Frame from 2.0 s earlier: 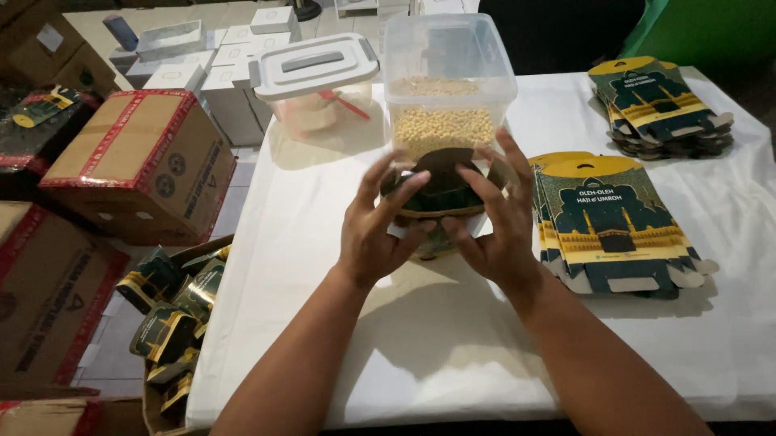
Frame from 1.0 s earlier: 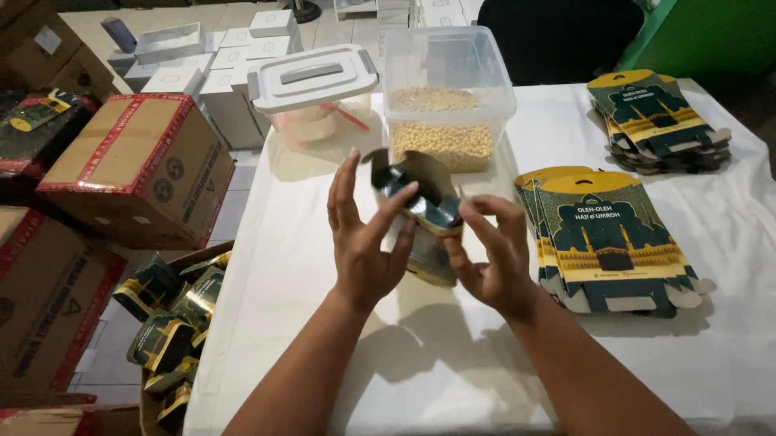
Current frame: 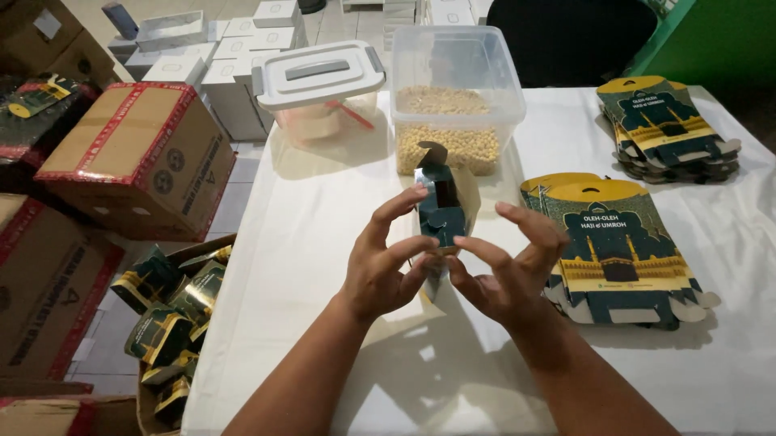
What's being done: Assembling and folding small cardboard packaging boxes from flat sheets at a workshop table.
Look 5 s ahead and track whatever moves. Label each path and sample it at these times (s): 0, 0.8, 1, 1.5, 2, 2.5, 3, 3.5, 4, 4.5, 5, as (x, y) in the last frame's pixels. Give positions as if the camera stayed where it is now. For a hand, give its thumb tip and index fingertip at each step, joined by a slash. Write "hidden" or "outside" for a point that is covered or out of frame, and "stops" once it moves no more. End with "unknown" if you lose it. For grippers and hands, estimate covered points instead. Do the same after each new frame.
green and yellow cardboard gift box: (441, 218) (428, 221) (452, 206) (453, 218) (442, 217) (439, 215) (442, 211) (445, 212) (443, 211) (441, 210) (428, 214)
left hand: (437, 259)/(440, 241) (396, 228)/(362, 174) (431, 242)/(408, 194) (456, 266)/(450, 233) (444, 259)/(448, 249) (436, 252)/(438, 248) (429, 234)/(408, 209) (436, 242)/(439, 225) (449, 244)/(443, 222) (443, 241)/(438, 224) (432, 240)/(435, 226)
right hand: (447, 249)/(459, 243) (450, 248)/(480, 229) (479, 223)/(493, 200) (463, 263)/(457, 231) (450, 258)/(461, 251) (445, 257)/(448, 246) (466, 300)/(485, 225) (441, 239)/(462, 223) (450, 228)/(456, 230) (462, 227)/(456, 215) (449, 233)/(449, 219)

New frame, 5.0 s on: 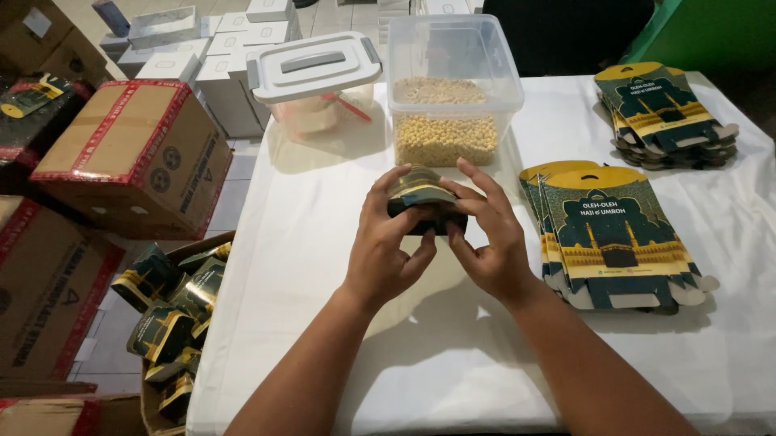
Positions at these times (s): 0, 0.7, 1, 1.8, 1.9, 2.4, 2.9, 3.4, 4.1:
green and yellow cardboard gift box: (426, 203) (424, 204) (427, 200) (429, 209) (431, 213) (445, 228) (442, 223) (443, 203) (437, 225)
left hand: (431, 230)/(433, 216) (436, 230)/(426, 218) (422, 216)/(400, 183) (434, 268)/(392, 173) (453, 277)/(418, 183) (456, 282)/(441, 232) (453, 274)/(426, 231) (451, 261)/(439, 201) (431, 261)/(416, 217)
right hand: (447, 222)/(447, 208) (437, 230)/(442, 196) (450, 218)/(460, 190) (438, 282)/(448, 217) (446, 291)/(445, 223) (470, 266)/(457, 205) (451, 236)/(461, 201) (440, 238)/(480, 176) (443, 257)/(459, 221)

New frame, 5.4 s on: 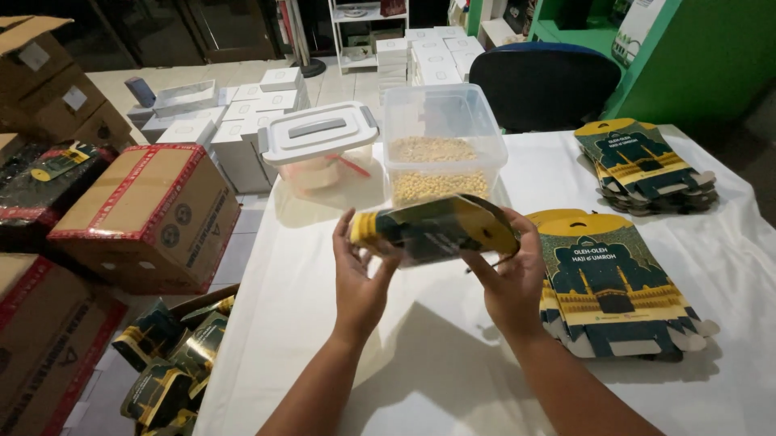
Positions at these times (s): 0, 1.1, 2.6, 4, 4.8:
green and yellow cardboard gift box: (434, 231) (404, 254) (421, 265) (411, 270) (414, 276)
left hand: (406, 255)/(352, 214) (428, 284)/(362, 216) (386, 275)/(406, 231) (385, 252)/(379, 267) (396, 260)/(389, 271)
right hand: (463, 256)/(502, 213) (461, 249)/(459, 244) (424, 281)/(418, 277) (419, 282)/(432, 256) (450, 264)/(446, 260)

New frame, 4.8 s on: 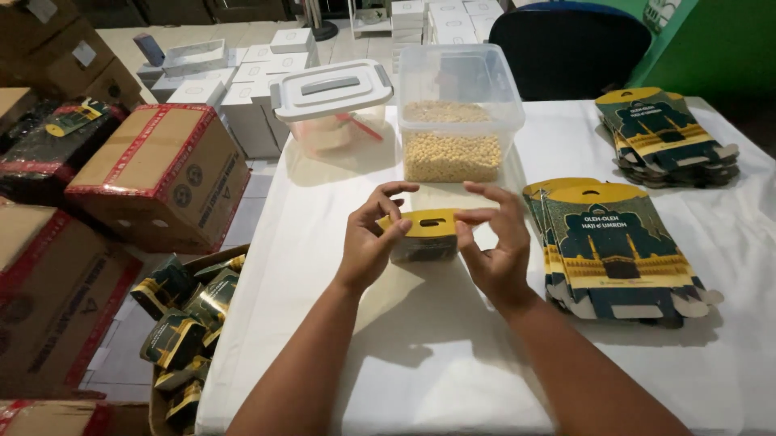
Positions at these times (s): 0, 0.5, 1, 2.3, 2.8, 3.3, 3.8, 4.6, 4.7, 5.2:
green and yellow cardboard gift box: (424, 235) (410, 231) (185, 244) (207, 287) stops
green and yellow cardboard gift box: (615, 249) (615, 249) (615, 249) (634, 254) (657, 263) (438, 226) (418, 193) (434, 200) (429, 206) (448, 219)
left hand: (408, 218)/(400, 229) (392, 262)/(376, 220) (162, 274)/(158, 276) (445, 251)/(439, 219) (439, 246)/(434, 226) (354, 195)/(415, 225) (386, 191)/(395, 184) (415, 223)/(399, 180) (428, 235)/(396, 173) (457, 254)/(418, 189)
right hand: (461, 224)/(457, 221) (397, 276)/(411, 238) (419, 284)/(411, 254) (545, 232)/(564, 214) (626, 244)/(634, 221) (464, 197)/(476, 210) (481, 212)/(457, 186) (461, 215)/(484, 176) (446, 230)/(469, 180) (473, 243)/(520, 193)

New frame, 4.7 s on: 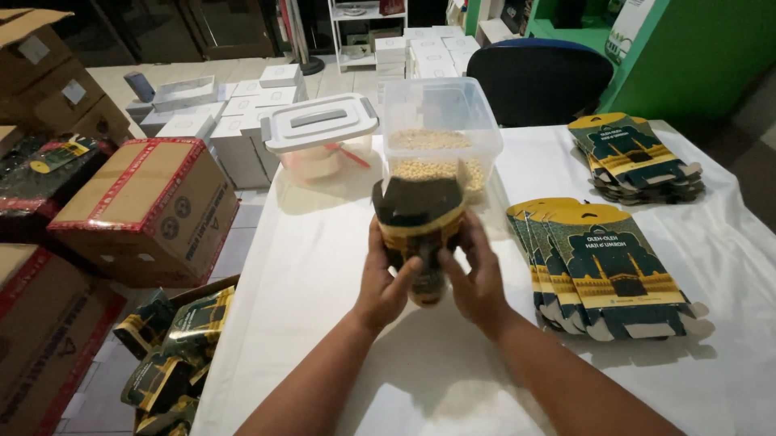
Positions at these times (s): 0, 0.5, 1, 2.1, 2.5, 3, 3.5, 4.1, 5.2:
green and yellow cardboard gift box: (421, 233) (440, 245) (435, 244) (432, 250) (437, 245) (439, 244) (439, 244) (458, 230) (438, 236)
left hand: (421, 260)/(388, 202) (449, 277)/(409, 216) (445, 274)/(405, 216) (413, 242)/(422, 223) (445, 289)/(449, 254) (431, 276)/(436, 261) (417, 268)/(383, 199) (445, 269)/(442, 237) (439, 270)/(436, 256)
right hand: (437, 255)/(457, 206) (464, 266)/(506, 218) (455, 260)/(491, 225) (466, 257)/(491, 229) (461, 272)/(462, 247) (444, 268)/(452, 256) (430, 303)/(449, 262) (473, 239)/(463, 239) (448, 269)/(450, 257)

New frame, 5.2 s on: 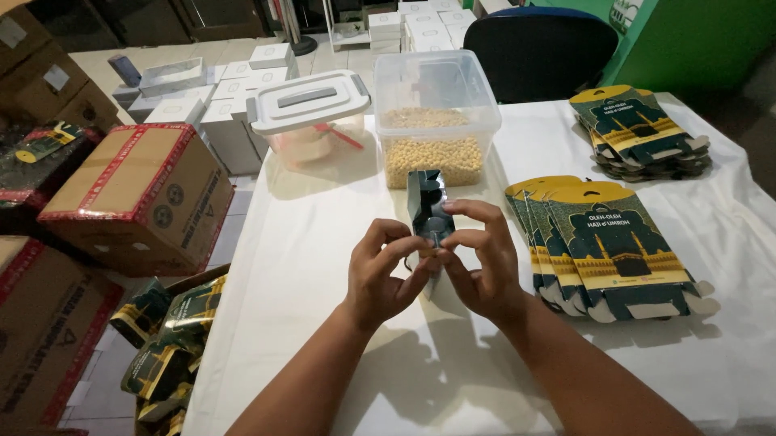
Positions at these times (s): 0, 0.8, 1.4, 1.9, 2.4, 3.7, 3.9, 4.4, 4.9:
green and yellow cardboard gift box: (430, 220) (432, 216) (446, 221) (439, 223) (419, 220) (409, 222) (416, 226) (433, 239) (430, 232)
left hand: (432, 257)/(429, 242) (413, 229)/(401, 207) (438, 248)/(428, 210) (428, 243)/(423, 214) (416, 236)/(424, 221) (383, 226)/(360, 203) (431, 275)/(398, 197) (445, 283)/(434, 235) (447, 274)/(416, 233)
right hand: (441, 255)/(444, 242) (457, 223)/(461, 212) (434, 231)/(446, 198) (443, 232)/(443, 228) (441, 235)/(435, 206) (424, 253)/(439, 220) (426, 288)/(430, 234) (434, 259)/(446, 207) (439, 242)/(454, 197)

